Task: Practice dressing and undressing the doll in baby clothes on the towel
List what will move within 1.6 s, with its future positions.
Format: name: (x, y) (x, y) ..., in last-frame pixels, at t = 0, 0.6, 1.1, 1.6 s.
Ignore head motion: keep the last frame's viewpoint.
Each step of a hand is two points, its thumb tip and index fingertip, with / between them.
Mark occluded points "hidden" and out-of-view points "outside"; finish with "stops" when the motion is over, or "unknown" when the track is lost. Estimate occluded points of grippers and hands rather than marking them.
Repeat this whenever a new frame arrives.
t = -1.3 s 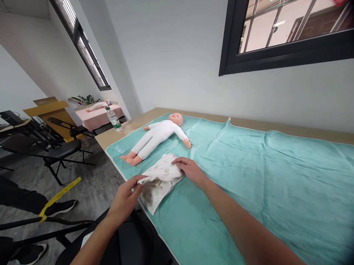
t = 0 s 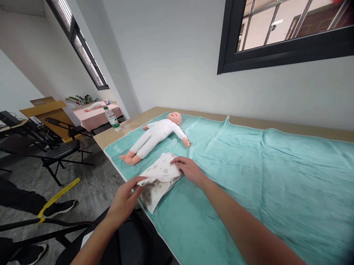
left hand: (143, 183)/(148, 179) (143, 183)/(148, 179) (140, 177)/(142, 175) (140, 175)/(141, 175)

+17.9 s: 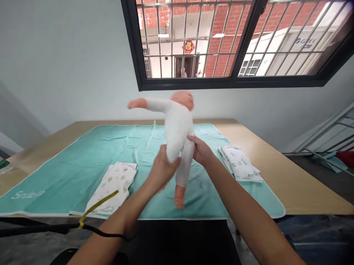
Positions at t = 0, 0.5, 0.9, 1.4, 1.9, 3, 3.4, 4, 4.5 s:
baby doll in white bodysuit: (178, 131) (185, 142) (188, 147) (187, 146) (188, 146) hidden hidden (188, 145) (188, 145)
white baby garment with brown print: (113, 188) (113, 188) (118, 186) (119, 186) (123, 183) hidden hidden hidden hidden
left hand: (177, 157)/(171, 148) (149, 169)/(142, 161) (119, 175)/(107, 178) (119, 177)/(108, 172) (120, 174)/(116, 169) unknown

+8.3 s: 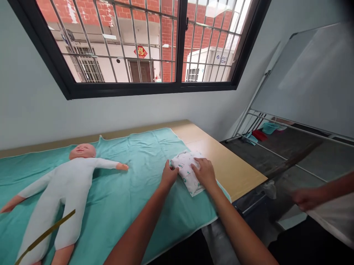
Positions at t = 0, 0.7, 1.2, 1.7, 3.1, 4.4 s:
white baby shirt with teal print: (187, 169) (182, 168) (147, 175) (151, 190) (135, 210) (151, 200)
right hand: (190, 166)/(191, 161) (187, 159)/(186, 150) (159, 155)/(160, 156) (160, 179)/(157, 177) (127, 199)/(127, 194) (149, 181)/(151, 176)

